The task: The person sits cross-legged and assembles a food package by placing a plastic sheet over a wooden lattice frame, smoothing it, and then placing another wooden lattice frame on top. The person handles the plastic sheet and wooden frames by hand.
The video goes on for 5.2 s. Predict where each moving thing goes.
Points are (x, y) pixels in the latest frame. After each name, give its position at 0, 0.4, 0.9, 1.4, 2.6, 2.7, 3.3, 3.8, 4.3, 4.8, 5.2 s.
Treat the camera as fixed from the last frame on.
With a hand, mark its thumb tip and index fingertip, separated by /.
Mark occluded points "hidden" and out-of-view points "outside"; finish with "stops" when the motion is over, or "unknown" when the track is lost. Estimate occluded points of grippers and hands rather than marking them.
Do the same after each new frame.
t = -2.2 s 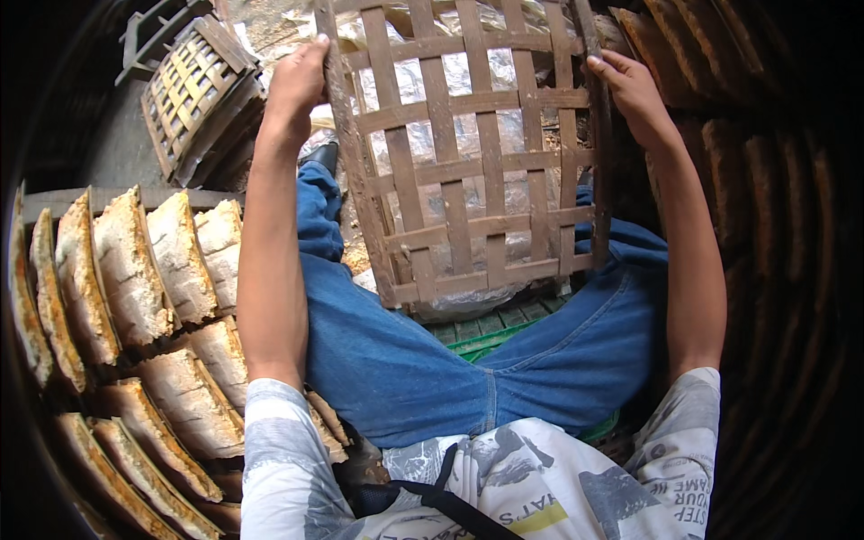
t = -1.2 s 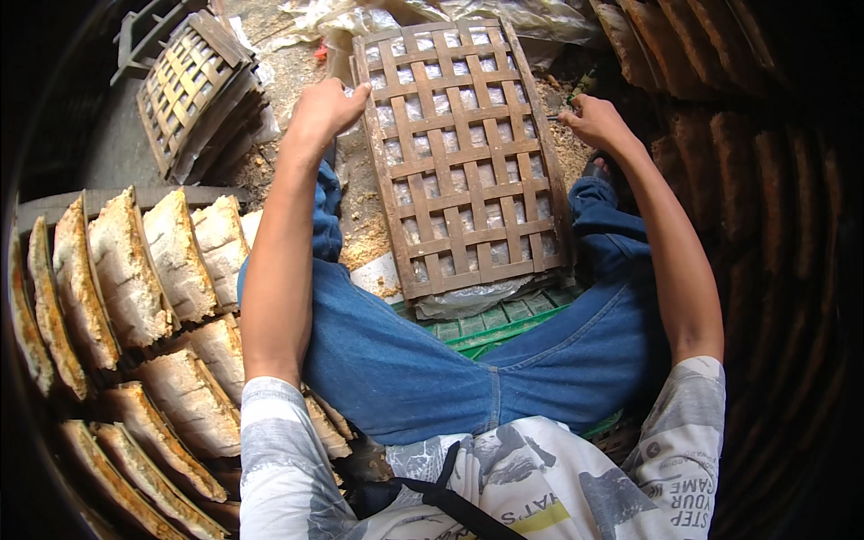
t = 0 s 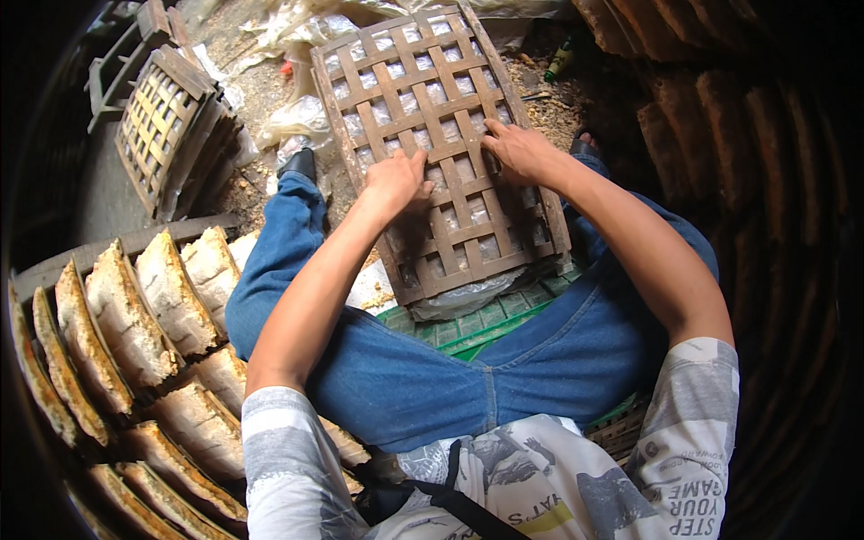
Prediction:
left hand: (431, 185)/(415, 159) (433, 180)/(420, 149) (436, 182)/(424, 153) (442, 182)/(429, 154) (431, 196)/(426, 164) (432, 194)/(428, 163) (457, 208)/(461, 183) (447, 163)/(446, 141) (558, 225)/(581, 163) (414, 136)/(402, 118) (430, 140)/(417, 118)
right hand: (502, 154)/(491, 142) (503, 162)/(472, 129) (506, 160)/(480, 136) (506, 155)/(482, 117) (495, 175)/(470, 128) (496, 174)/(471, 128) (487, 166)/(465, 129) (487, 164)/(463, 135) (457, 133)/(451, 114) (490, 143)/(481, 126) (494, 141)/(487, 126)

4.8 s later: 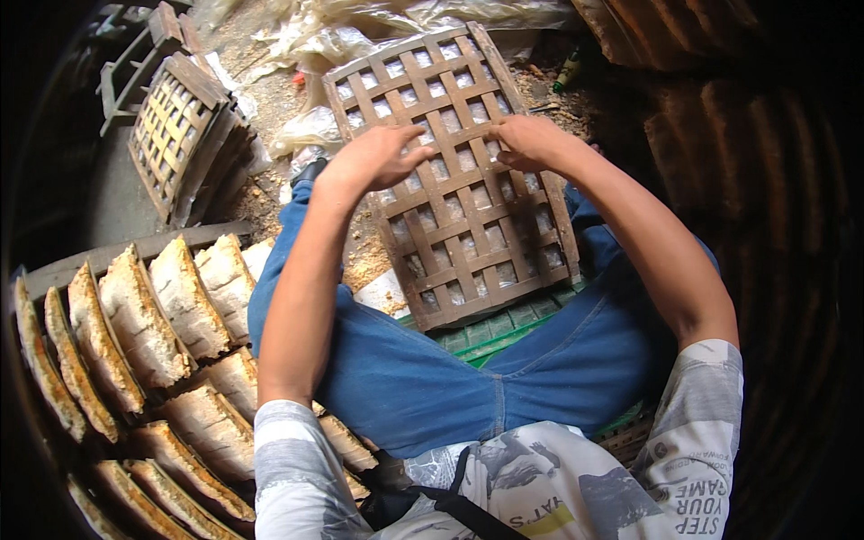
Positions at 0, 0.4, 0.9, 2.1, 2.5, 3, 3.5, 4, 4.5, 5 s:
translucent plastic sheet: hidden hidden hidden outside outside (456, 55) (454, 85) (460, 88) (454, 82) outside
left hand: (429, 150)/(418, 131) (444, 154)/(431, 131) (439, 142)/(429, 119) (408, 120)/(396, 92) (429, 56)/(346, 23) (372, 55)/(361, 52) (389, 87)/(372, 61) (398, 85)/(387, 57) (378, 71)/(372, 52) (166, 71)/(146, 48)
right hand: (503, 157)/(494, 140) (507, 155)/(500, 140) (513, 94)/(511, 82) outside outside (553, 67)/(574, 76) (505, 133)/(504, 80) (493, 163)/(488, 138) (488, 175)/(488, 153) outside

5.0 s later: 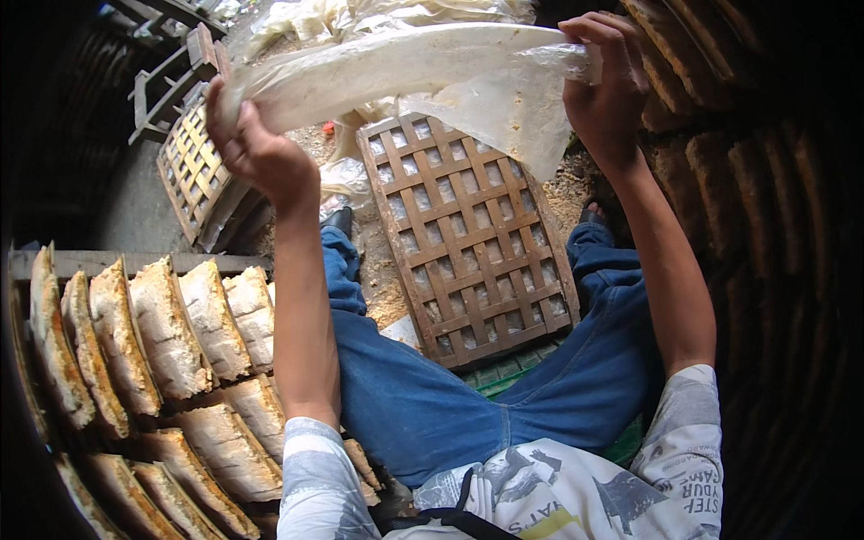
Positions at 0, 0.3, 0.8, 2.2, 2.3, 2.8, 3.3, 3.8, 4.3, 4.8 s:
translucent plastic sheet: (452, 81) (429, 112) (475, 87) (480, 82) (493, 77) (580, 96) outside outside outside outside
left hand: (243, 104)/(225, 75) (304, 138)/(303, 100) (336, 111)/(344, 74) (351, 95)/(331, 74) (355, 94)/(346, 86) (185, 92)/(188, 89) unknown
right hand: (580, 48)/(567, 23) (556, 102)/(543, 88) (585, 68)/(579, 53) (644, 41)/(625, 47) (665, 45)/(647, 41) unknown

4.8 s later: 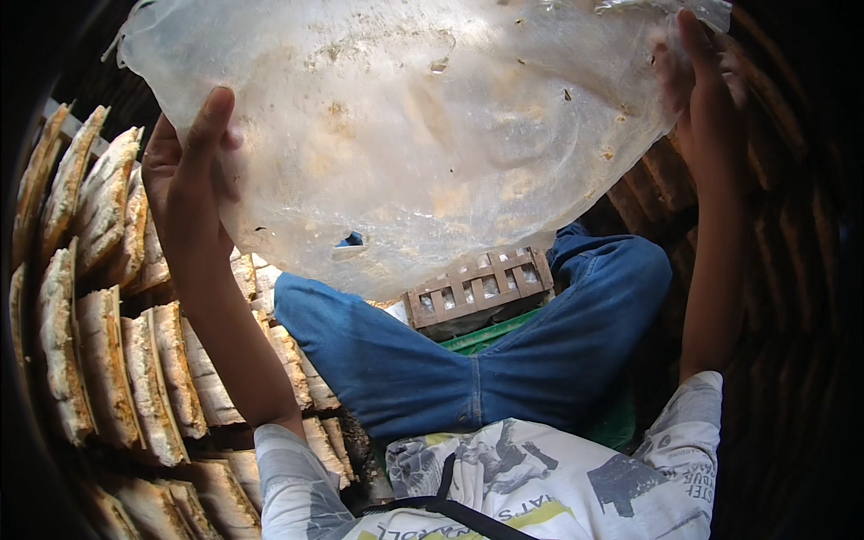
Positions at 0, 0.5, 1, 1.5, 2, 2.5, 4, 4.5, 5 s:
translucent plastic sheet: (412, 132) (448, 195) (450, 225) (451, 174) (444, 181) (455, 217) stops
left hand: (222, 92)/(220, 98) (223, 103)/(230, 97) (263, 109)/(267, 110) (360, 100)/(348, 103) (375, 122)/(358, 124) (363, 195)/(365, 213) (396, 232)/(374, 210) (425, 219)/(421, 189) (429, 217)/(415, 192)
right hand: (688, 12)/(671, 14) (703, 46)/(689, 39) (655, 36)/(646, 48) (530, 58)/(532, 69) (499, 80)/(508, 77) (536, 184)/(545, 197) (540, 190)/(544, 174) (536, 193)/(518, 165) (490, 202)/(485, 177)

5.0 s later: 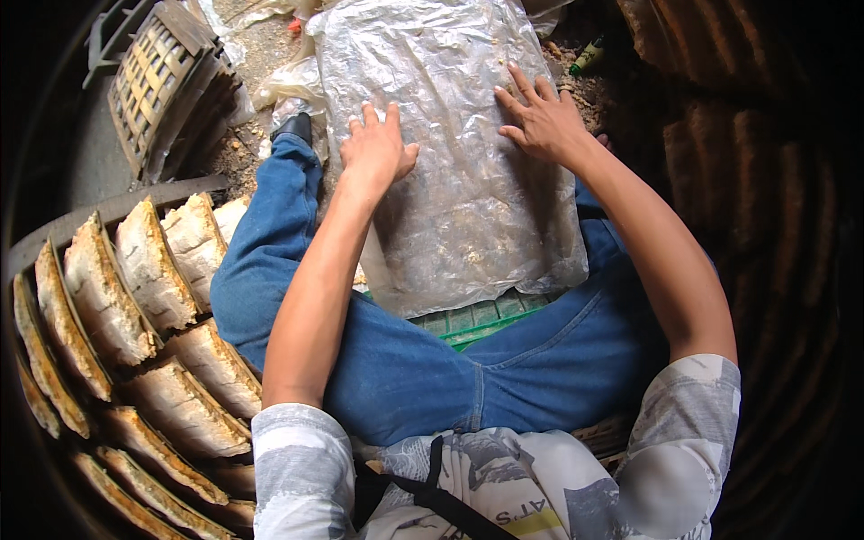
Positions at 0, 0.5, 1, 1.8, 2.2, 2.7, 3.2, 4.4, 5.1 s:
right hand: (505, 128)/(500, 87) (537, 99)/(543, 56) (533, 99)/(545, 90) (522, 75)/(534, 69) (515, 84)/(519, 56) (517, 74)/(524, 40) (518, 64)/(516, 29) (502, 68)/(521, 9) (507, 44)/(517, 3)

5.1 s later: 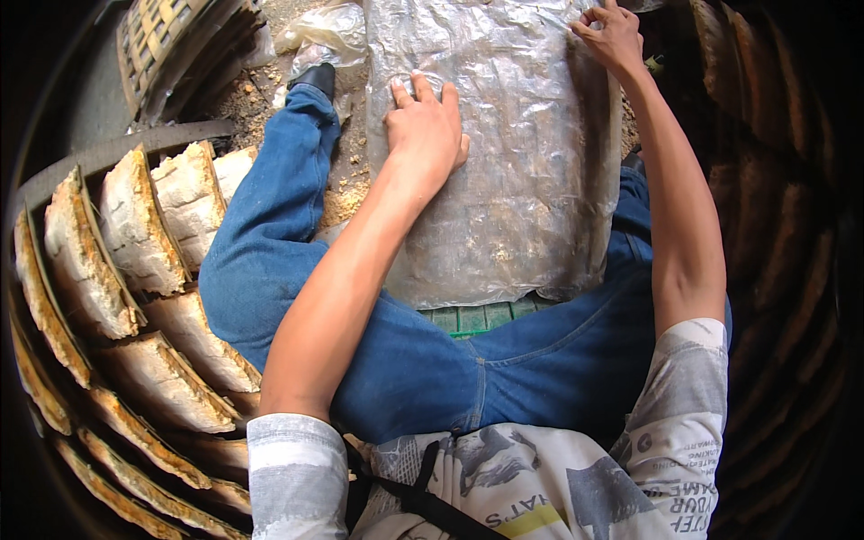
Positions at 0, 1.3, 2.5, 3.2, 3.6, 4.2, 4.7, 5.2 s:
right hand: (570, 35)/outside (550, 14)/outside (594, 56)/(601, 36) (589, 168)/(596, 153) (588, 150)/(600, 105) (591, 134)/(590, 89) (580, 130)/(585, 100) (588, 121)/(587, 73)

